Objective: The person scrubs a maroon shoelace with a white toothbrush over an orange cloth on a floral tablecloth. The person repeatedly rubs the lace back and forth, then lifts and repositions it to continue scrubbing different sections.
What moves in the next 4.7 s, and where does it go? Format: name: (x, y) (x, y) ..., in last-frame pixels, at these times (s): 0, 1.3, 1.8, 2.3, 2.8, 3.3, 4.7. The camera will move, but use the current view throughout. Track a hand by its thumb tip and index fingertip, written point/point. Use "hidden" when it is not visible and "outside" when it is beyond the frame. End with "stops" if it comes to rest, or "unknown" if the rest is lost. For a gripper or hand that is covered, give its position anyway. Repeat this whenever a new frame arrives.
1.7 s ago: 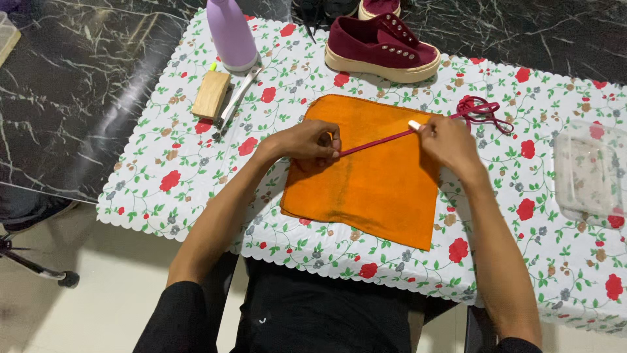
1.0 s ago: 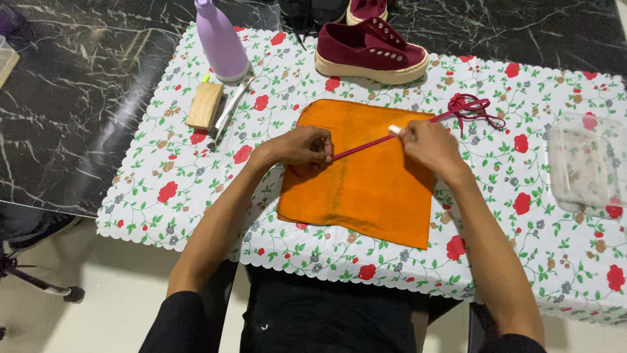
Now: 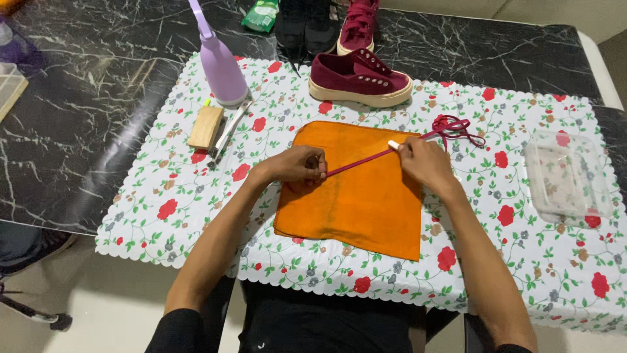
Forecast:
maroon shoelace: (372, 157) (367, 162) (369, 162) (373, 160) (370, 161) (362, 165) (368, 162)
white toothbrush: (410, 154) (418, 144) (417, 141) (427, 140) (420, 142) (407, 147) (417, 144)
right hand: (399, 150)/(404, 157) (402, 149)/(401, 149) (393, 147)/(397, 147) (403, 146)/(407, 144) (397, 148)/(401, 148) (384, 156)/(387, 155) (394, 152)/(397, 153)

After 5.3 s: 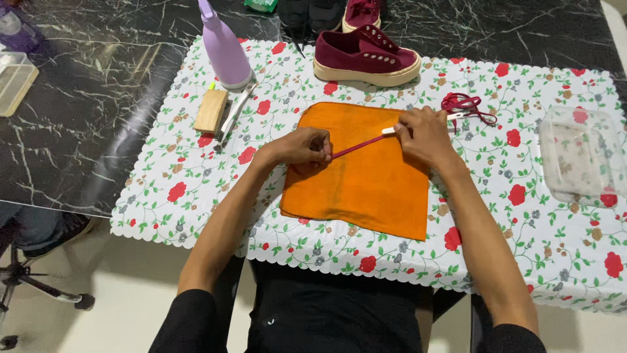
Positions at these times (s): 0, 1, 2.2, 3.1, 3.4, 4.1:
maroon shoelace: (375, 139) (377, 137) (368, 140) (353, 148) (359, 145) (359, 146)
white toothbrush: (424, 123) (435, 117) (419, 123) (398, 131) (408, 128) (406, 128)
right hand: (398, 128)/(400, 129) (411, 124)/(415, 125) (391, 129)/(401, 133) (374, 136)/(380, 142) (381, 133)/(390, 139) (379, 134)/(390, 138)

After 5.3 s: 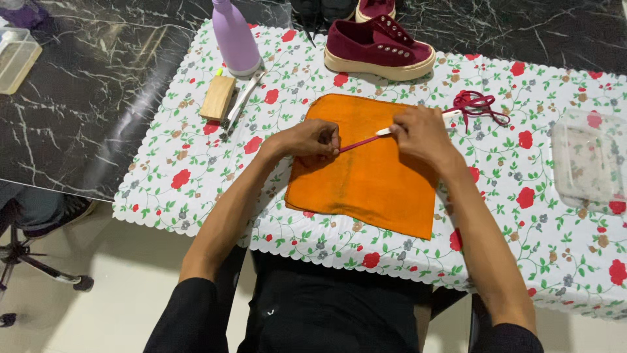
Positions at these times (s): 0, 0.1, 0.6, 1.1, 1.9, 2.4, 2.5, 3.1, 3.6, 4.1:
maroon shoelace: (370, 139) (368, 140) (378, 137) (387, 134) (370, 120) (386, 116) (389, 114) (404, 116) (392, 129) (384, 129)
white toothbrush: (417, 122) (417, 126) (426, 122) (449, 117) (399, 121) (443, 109) (451, 108) (490, 87) (457, 112) (456, 113)
left hand: (337, 158)/(333, 152) (337, 159)/(333, 154) (338, 157)/(333, 151) (339, 157)/(332, 151) (350, 122)/(350, 113) (352, 130)/(352, 123) (352, 135)/(354, 128) (351, 155)/(349, 156) (339, 140)/(337, 150) (338, 136)/(334, 139)
right hand: (393, 128)/(399, 135) (392, 130)/(394, 132) (400, 125)/(406, 133) (419, 122)/(425, 127) (369, 138)/(374, 112) (417, 110)/(416, 109) (423, 102)/(425, 103) (469, 78)/(461, 67) (447, 114)/(443, 105) (426, 110)/(427, 114)

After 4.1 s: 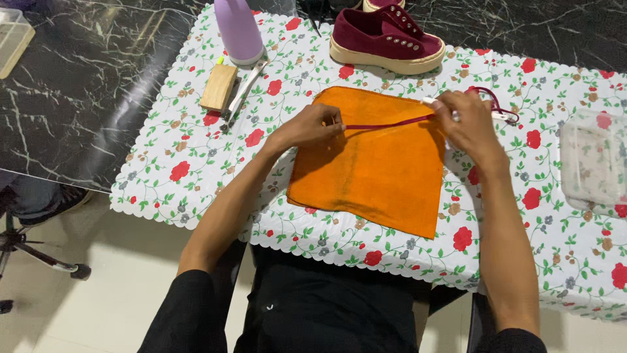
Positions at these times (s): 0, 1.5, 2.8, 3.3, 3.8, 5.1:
maroon shoelace: (392, 125) (364, 127) (380, 122) (391, 119) (394, 118) (387, 121)
white toothbrush: (466, 110) (413, 120) (434, 116) (457, 112) (469, 112) (440, 112)
right hand: (436, 106)/(436, 110) (381, 126)/(387, 123) (403, 117)/(407, 119) (422, 113)/(427, 113) (436, 113)/(440, 113) (409, 116)/(412, 116)

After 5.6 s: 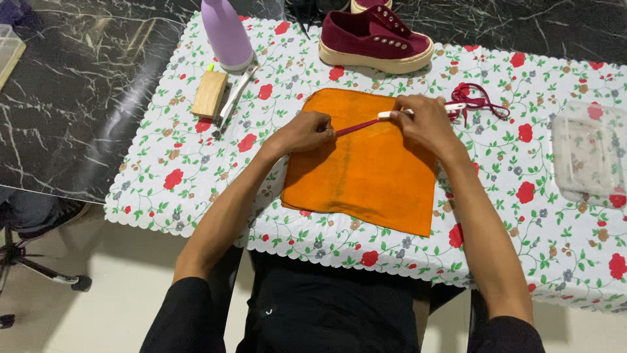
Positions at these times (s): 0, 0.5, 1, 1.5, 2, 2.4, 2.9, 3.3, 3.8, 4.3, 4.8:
white toothbrush: (422, 111) (431, 109) (422, 111) (421, 110) (430, 107) (428, 108) (417, 113) (427, 111) (432, 110) (458, 107) (453, 109)
right hand: (391, 114)/(394, 119) (400, 111)/(403, 113) (394, 112)/(395, 115) (389, 115)/(394, 116) (398, 112)/(404, 114) (397, 113)/(402, 114) (387, 116)/(388, 119) (396, 114)/(399, 115) (403, 115)/(405, 115) (426, 112)/(430, 113) (421, 114)/(424, 113)

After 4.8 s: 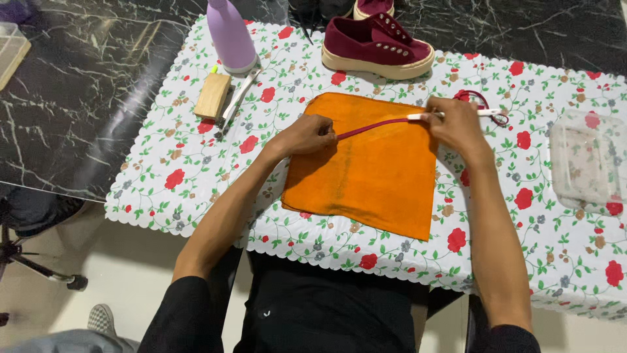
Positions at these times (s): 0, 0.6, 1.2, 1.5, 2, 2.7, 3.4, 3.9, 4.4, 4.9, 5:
maroon shoelace: (385, 122) (369, 128) (355, 134) (357, 132) (380, 125) (379, 125) (389, 123) (377, 126) (366, 131) (389, 117) (391, 117)
white toothbrush: (454, 115) (417, 118) (402, 125) (406, 123) (435, 116) (432, 119) (372, 146) (395, 136) (389, 125) (455, 104) (466, 101)
left hand: (333, 137)/(325, 141) (333, 138)/(325, 141) (334, 137)/(325, 141) (334, 138)/(324, 143) (334, 139)/(325, 142) (333, 138)/(325, 141) (334, 137)/(326, 142) (334, 138)/(326, 143) (351, 134)/(349, 137) (334, 132)/(332, 136) (336, 129)/(331, 139)
right hand: (422, 119)/(425, 118) (387, 121)/(390, 125) (372, 130)/(378, 134) (373, 130)/(381, 135) (405, 119)/(407, 122) (400, 123)/(404, 125) (365, 136)/(363, 131) (393, 132)/(387, 125) (371, 126)/(372, 126) (437, 107)/(441, 109) (447, 101)/(449, 100)

